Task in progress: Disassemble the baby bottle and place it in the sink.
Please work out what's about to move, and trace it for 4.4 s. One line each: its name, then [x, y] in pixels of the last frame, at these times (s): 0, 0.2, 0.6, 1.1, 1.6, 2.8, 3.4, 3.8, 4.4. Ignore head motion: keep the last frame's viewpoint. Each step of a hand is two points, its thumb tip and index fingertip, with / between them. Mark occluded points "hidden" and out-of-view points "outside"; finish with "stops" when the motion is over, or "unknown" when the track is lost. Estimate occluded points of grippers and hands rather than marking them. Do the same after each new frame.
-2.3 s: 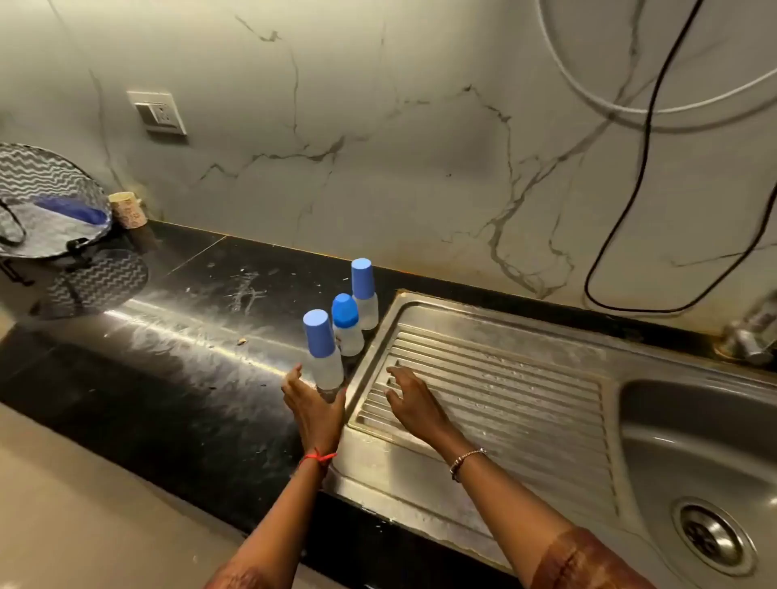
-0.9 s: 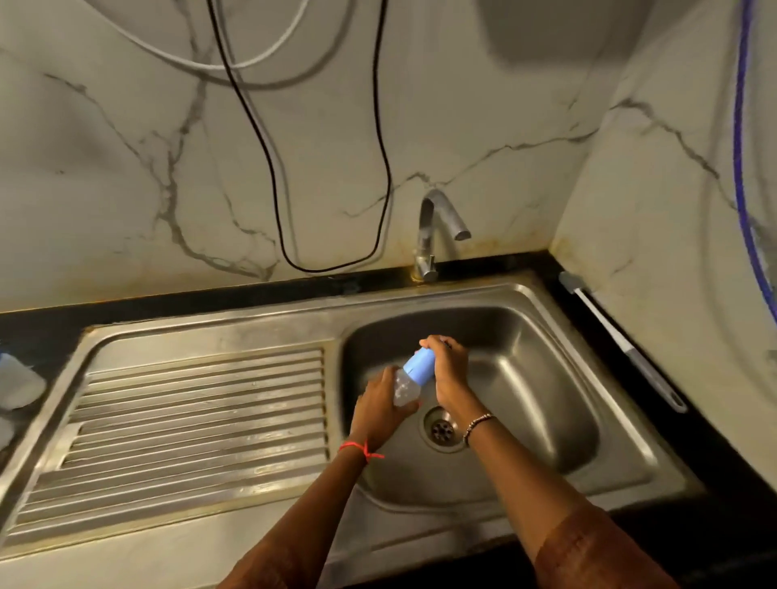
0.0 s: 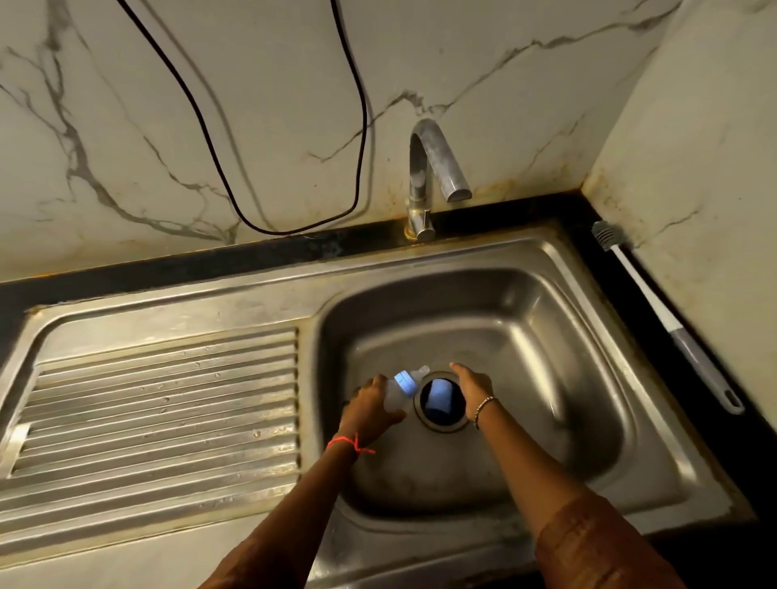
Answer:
clear baby bottle body: [392, 396] [399, 391] [411, 382] [418, 380] [415, 370] [427, 401] stops
light blue screw ring: [406, 383] [414, 377] [427, 373] [446, 351] [448, 359] [430, 356] [425, 366] stops
left hand: [405, 412]/[385, 382] [411, 406]/[393, 379] [429, 395]/[409, 377] [414, 366]/[430, 373] [407, 359]/[411, 369] [419, 347]/[424, 351] [425, 363]/[426, 357] [419, 364]/[423, 357] [418, 361]/[429, 355]
right hand: [445, 361]/[452, 379] [423, 342]/[428, 360] [410, 363]/[424, 357] [442, 352]/[438, 335] [435, 346]/[433, 349] [438, 356]/[431, 347] [423, 361]/[429, 359] [420, 375]/[423, 361] [435, 365]/[434, 357]

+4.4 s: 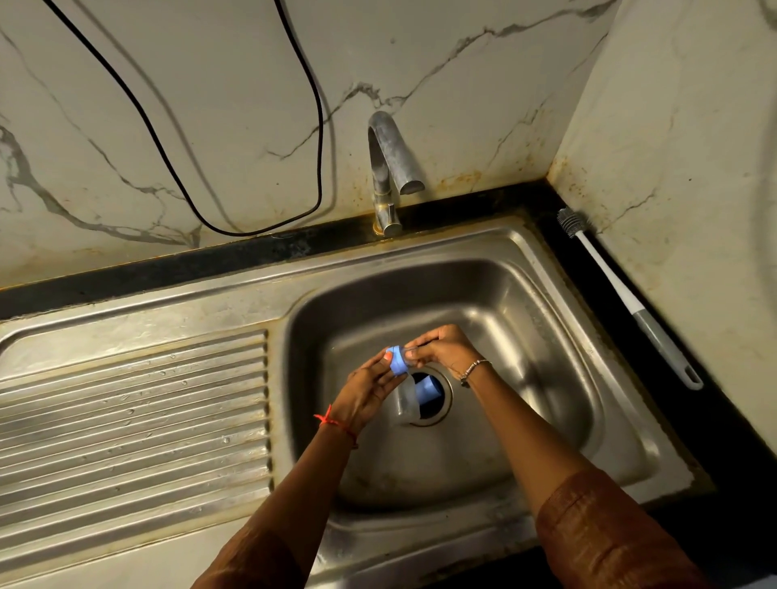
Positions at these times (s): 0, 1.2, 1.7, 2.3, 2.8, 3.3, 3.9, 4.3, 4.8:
light blue screw ring: [396, 359] [408, 366] [439, 406] [452, 446] stops
clear silicone nipple: hidden [389, 380] [376, 395] stops
short clear baby bottle body: hidden hidden hidden hidden hidden outside outside outside [40, 413]
bright blue screw ring: hidden hidden hidden hidden hidden outside outside outside [3, 404]
left hand: [391, 357]/[402, 351] [391, 373]/[395, 373] [371, 382]/[373, 384] [370, 380]/[374, 390] [339, 375]/[344, 371] [170, 412]/[172, 402] outside outside [64, 414]/[35, 391]
right hand: [408, 360]/[407, 352] [409, 375]/[411, 368] [439, 419]/[444, 404] [443, 424]/[450, 404] [418, 382]/[413, 388] [244, 388]/[230, 400] [14, 446]/[7, 457] [32, 429]/[28, 436] [77, 389]/[90, 386]

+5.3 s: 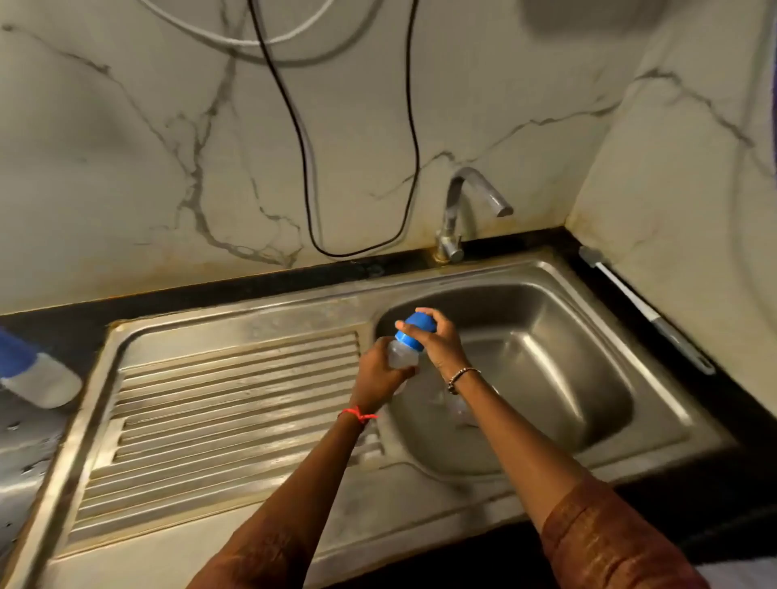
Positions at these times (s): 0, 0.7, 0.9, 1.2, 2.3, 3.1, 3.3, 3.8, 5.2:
short clear baby bottle body: [402, 356] [469, 385] [474, 400] [465, 413] [456, 391] [456, 385] [459, 377] [445, 372] [460, 394]
bright blue dome cap: [420, 324] [483, 355] [490, 359] [503, 400] [497, 404] stops
bright blue screw ring: [409, 340] [477, 369] [487, 385] [480, 403] [471, 383] [480, 366] [482, 359] [481, 360] [465, 347]
clear silicone nipple: hidden hidden [490, 380] [487, 402] hidden hidden hidden hidden [461, 351]
left hand: [419, 366]/[399, 343] [490, 394]/[464, 380] [485, 414]/[471, 387] [472, 427]/[458, 403] [465, 401]/[450, 391] [451, 368]/[472, 382] [468, 364]/[474, 381] [445, 353]/[454, 365] [453, 344]/[461, 345]
right hand: [399, 323]/[412, 312] [470, 349]/[469, 354] [476, 354]/[476, 360] [485, 386]/[495, 391] [455, 372]/[463, 377] [480, 378]/[477, 354] [481, 364]/[476, 345] [473, 352]/[473, 358] [459, 347]/[458, 346]

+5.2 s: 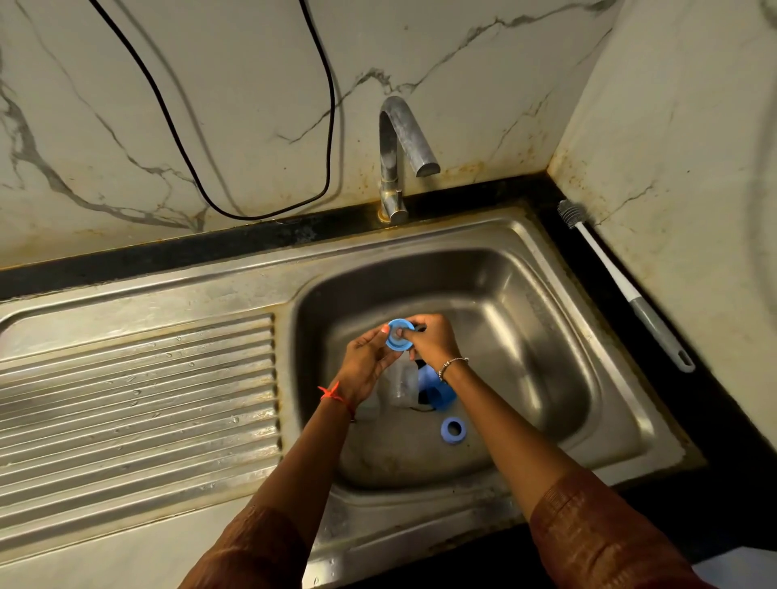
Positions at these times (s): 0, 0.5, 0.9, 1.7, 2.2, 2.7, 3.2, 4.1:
clear silicone nipple: [399, 335] [397, 335] [395, 331] [409, 328] [407, 332] [408, 330] [411, 335] [388, 357]
left hand: [388, 329]/[400, 328] [388, 329]/[402, 332] [388, 325]/[399, 325] [407, 348]/[398, 323] [391, 328]/[396, 319] [393, 328]/[399, 320] [395, 331]/[403, 326] [398, 333]/[407, 329]
right hand: [398, 331]/[398, 328] [398, 330]/[396, 331] [398, 328]/[396, 322] [402, 338]/[400, 326] [402, 336]/[401, 323] [398, 328]/[401, 322] [409, 335]/[405, 327] [411, 339]/[404, 337]

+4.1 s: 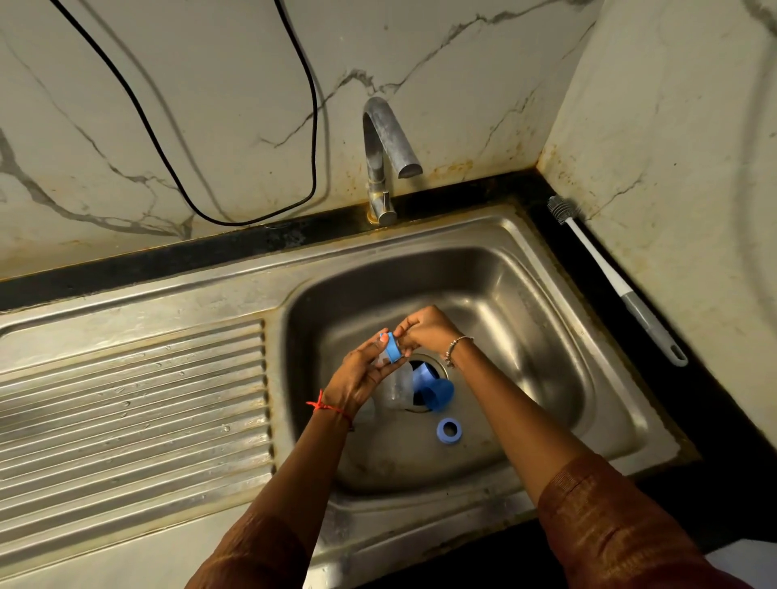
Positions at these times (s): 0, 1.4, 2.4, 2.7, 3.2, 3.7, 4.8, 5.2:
bright blue screw ring: [392, 347] [422, 432] stops
clear baby bottle body: hidden hidden outside outside outside [260, 355] [378, 369] [403, 361]
tall light blue bottle cap: hidden hidden outside outside outside [232, 328] [429, 341] [429, 334]
light blue screw ring: hidden hidden outside outside outside [269, 330] [392, 354] [412, 346]
clear silicone nipple: hidden hidden hidden hidden hidden hidden [404, 341] [422, 325]
left hand: [389, 335]/[399, 331] [379, 374]/[383, 380] outside outside outside [284, 363]/[279, 328] [394, 383]/[377, 356] [423, 369]/[411, 361]
right hand: [403, 341]/[396, 340] [419, 406]/[422, 408] [136, 390]/[124, 397] [127, 386]/[111, 394] [188, 369]/[183, 373] [269, 304]/[309, 284] [417, 320]/[425, 345] [396, 339]/[406, 335]

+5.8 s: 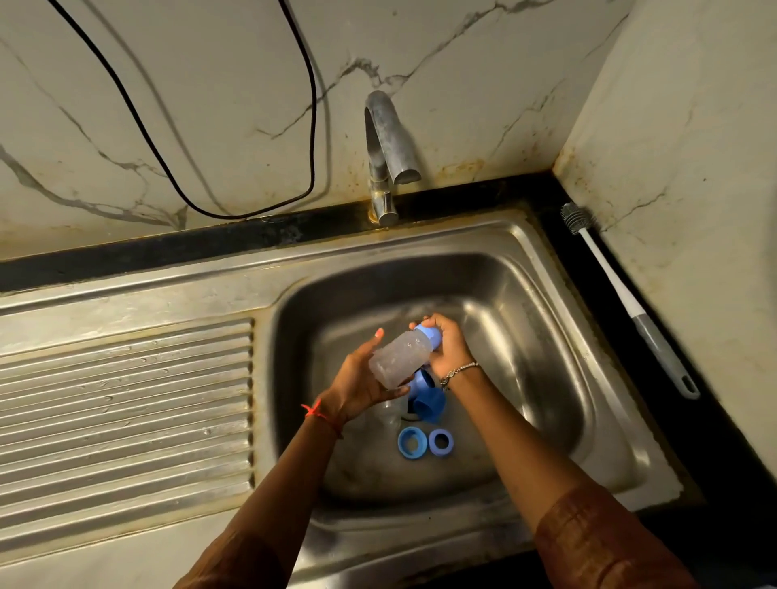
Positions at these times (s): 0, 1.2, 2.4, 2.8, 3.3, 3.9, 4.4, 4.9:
clear baby bottle body: [399, 358] [383, 333] stops
light blue screw ring: [429, 336] [413, 351] [396, 365] [395, 363] [400, 362] [401, 373] [414, 381] [455, 369]
clear silicone nipple: hidden [432, 341] hidden hidden hidden hidden [404, 385] [421, 376]
left hand: [389, 335]/[408, 353] [404, 352]/[405, 348] [399, 366]/[402, 354] [395, 358]/[403, 354] [403, 357]/[410, 351] [402, 364]/[407, 363] [418, 371]/[419, 374] [409, 363]/[412, 369]
right hand: [421, 326]/[424, 328] [412, 338]/[420, 344] [408, 355]/[405, 357] [408, 359]/[405, 352] [412, 351]/[410, 354] [401, 376]/[402, 358] [416, 390]/[409, 369] [450, 382]/[452, 379]

